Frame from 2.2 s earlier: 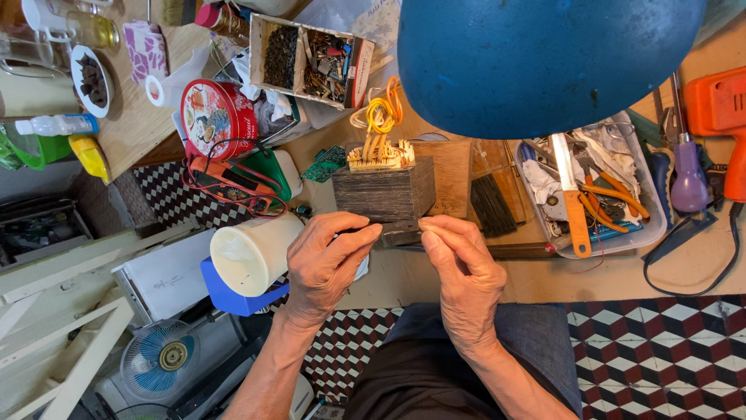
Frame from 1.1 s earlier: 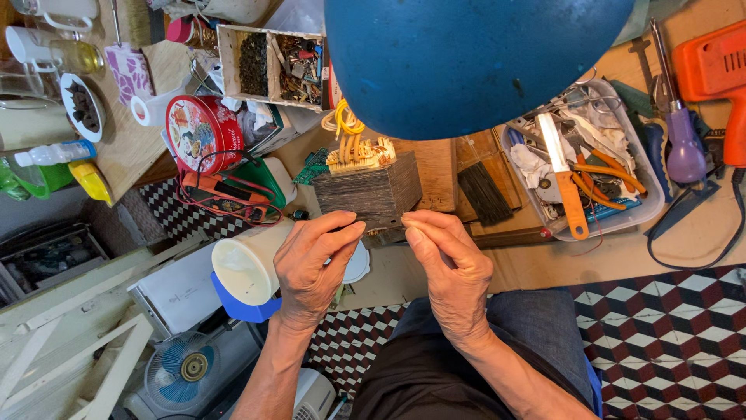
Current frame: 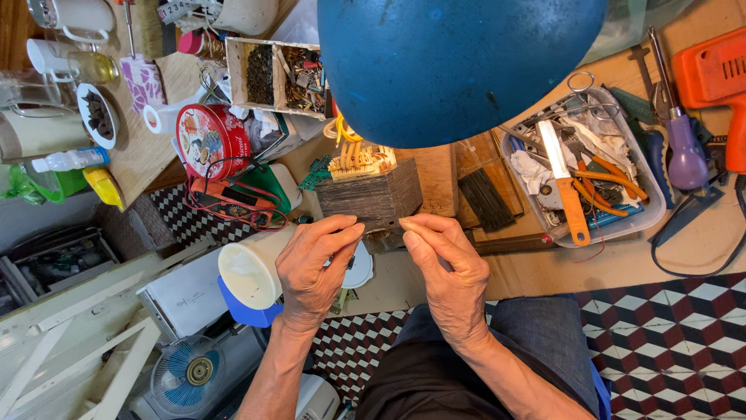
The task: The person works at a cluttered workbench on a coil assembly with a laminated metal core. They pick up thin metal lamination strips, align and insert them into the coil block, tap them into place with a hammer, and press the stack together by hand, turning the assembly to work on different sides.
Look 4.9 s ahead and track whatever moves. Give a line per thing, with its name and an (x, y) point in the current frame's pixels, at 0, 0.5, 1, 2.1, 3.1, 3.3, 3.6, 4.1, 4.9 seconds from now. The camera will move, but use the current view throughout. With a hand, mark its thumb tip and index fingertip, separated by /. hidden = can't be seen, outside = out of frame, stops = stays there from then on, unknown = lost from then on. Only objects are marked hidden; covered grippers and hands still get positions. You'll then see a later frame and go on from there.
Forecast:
left hand: (360, 237)/(357, 226) (358, 239)/(356, 227) (359, 238)/(357, 227) (361, 237)/(358, 226) (355, 238)/(357, 226) (355, 235)/(359, 220) (356, 229)/(344, 203) (345, 205)/(347, 173) (344, 204)/(355, 175)
right hand: (409, 240)/(403, 221) (409, 241)/(403, 223) (408, 240)/(404, 221) (411, 241)/(406, 222) (409, 239)/(405, 220) (410, 235)/(406, 219) (397, 217)/(415, 191) (404, 197)/(421, 174) (475, 201)/(494, 191)

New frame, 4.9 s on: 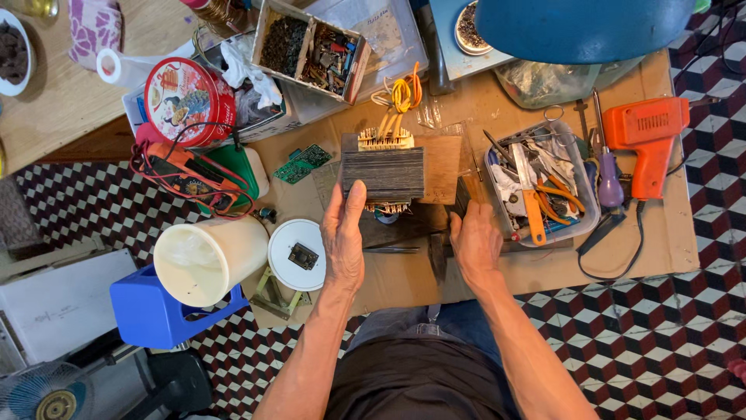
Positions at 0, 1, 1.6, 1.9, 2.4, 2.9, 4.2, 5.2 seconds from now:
thin metal lamination strip: hidden (489, 202) (380, 208) (375, 211) (370, 211) (371, 209) hidden hidden
left hand: (355, 188)/(358, 167) (348, 203)/(321, 173) (357, 213)/(355, 200) (351, 214)/(346, 200) (343, 215)/(343, 201) (344, 212)/(346, 201) (346, 197)/(350, 185) (340, 204)/(346, 195)
right hand: (449, 211)/(466, 203) (487, 214)/(490, 213) (430, 220)/(435, 209) (421, 224)/(420, 214) (412, 224)/(415, 213) (413, 219)/(414, 209) (450, 220)/(462, 205) (484, 227)/(485, 228)

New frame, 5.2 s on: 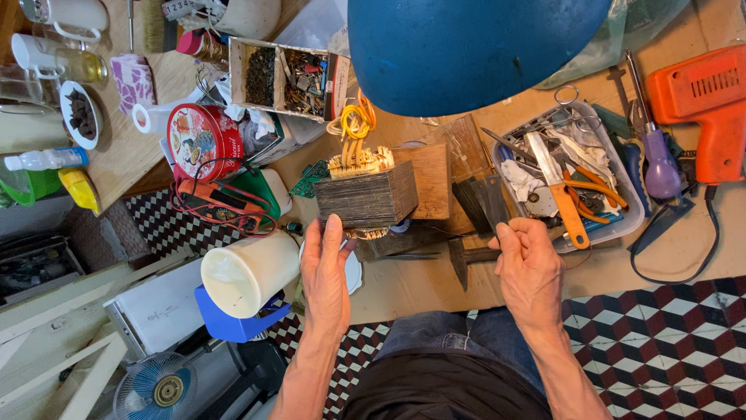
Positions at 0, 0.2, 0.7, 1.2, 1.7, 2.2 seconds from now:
thin metal lamination strip: (498, 208) (476, 195) (495, 194) (376, 236) (362, 229) (360, 227)
left hand: (329, 223)/(340, 210) (331, 221)/(342, 209) (326, 231)/(318, 213) (343, 240)/(343, 221) (327, 241)/(325, 222) (325, 241)/(324, 224)
right hand: (501, 227)/(505, 227) (483, 208)/(487, 208) (498, 220)/(499, 215) (413, 245)/(417, 228) (409, 234)/(412, 221) (407, 232)/(408, 218)

